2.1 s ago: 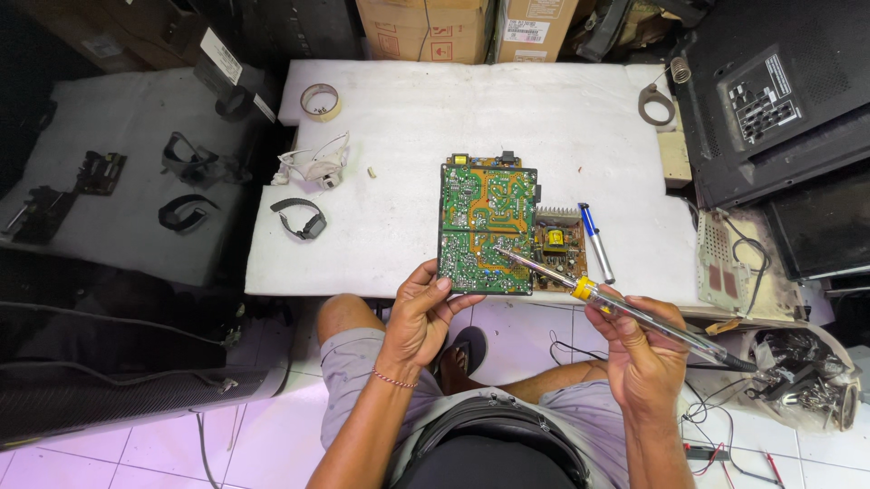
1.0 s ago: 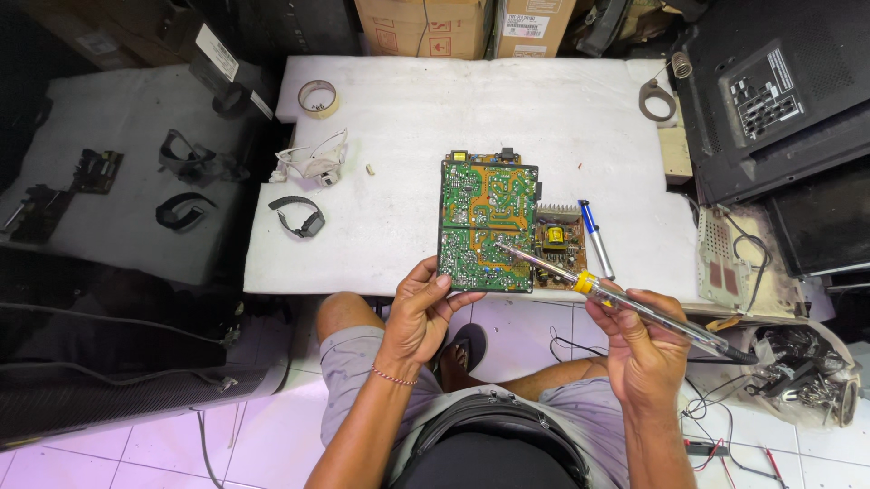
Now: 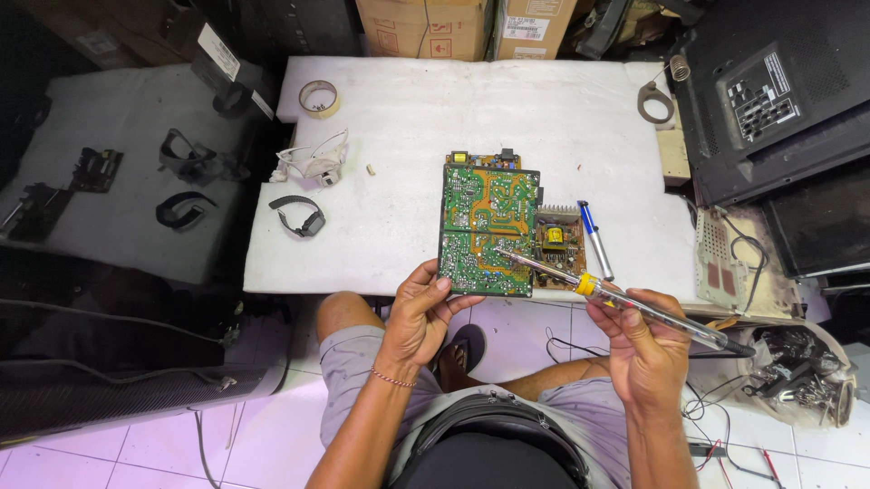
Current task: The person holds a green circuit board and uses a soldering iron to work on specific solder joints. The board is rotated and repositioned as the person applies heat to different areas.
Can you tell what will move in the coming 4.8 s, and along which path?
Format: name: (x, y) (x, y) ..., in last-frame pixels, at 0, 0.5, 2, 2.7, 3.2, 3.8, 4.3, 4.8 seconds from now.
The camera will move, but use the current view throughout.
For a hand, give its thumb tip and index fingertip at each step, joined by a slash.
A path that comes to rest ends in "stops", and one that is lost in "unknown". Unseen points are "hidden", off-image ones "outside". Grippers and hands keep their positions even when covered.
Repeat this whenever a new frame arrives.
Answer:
right hand: (626, 312)/(635, 296) (628, 313)/(637, 295) (632, 302)/(630, 289) (631, 301)/(631, 289) (629, 298)/(621, 294) (630, 299)/(625, 291) stops

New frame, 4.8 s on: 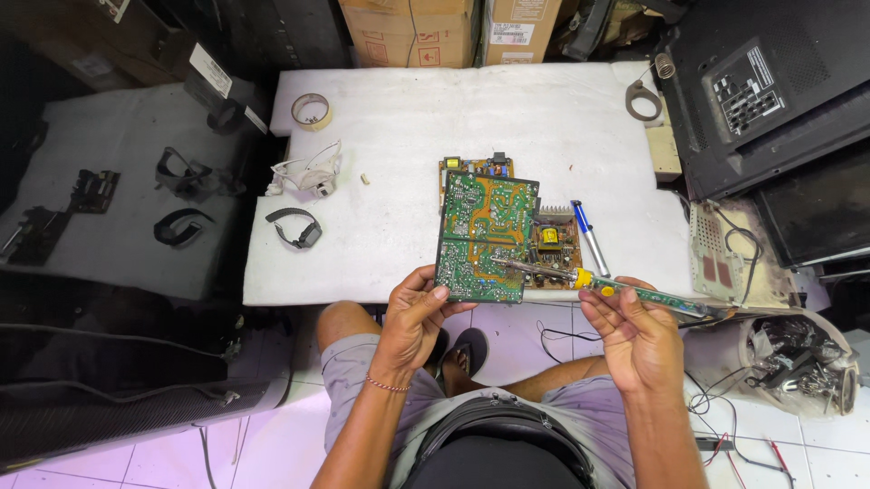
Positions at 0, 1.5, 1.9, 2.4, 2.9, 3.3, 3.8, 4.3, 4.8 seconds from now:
right hand: (628, 293)/(619, 281) (632, 296)/(632, 285) (632, 296)/(633, 285) (633, 296)/(633, 284) (632, 296)/(632, 284) (628, 300)/(628, 288) (629, 301)/(629, 288) stops

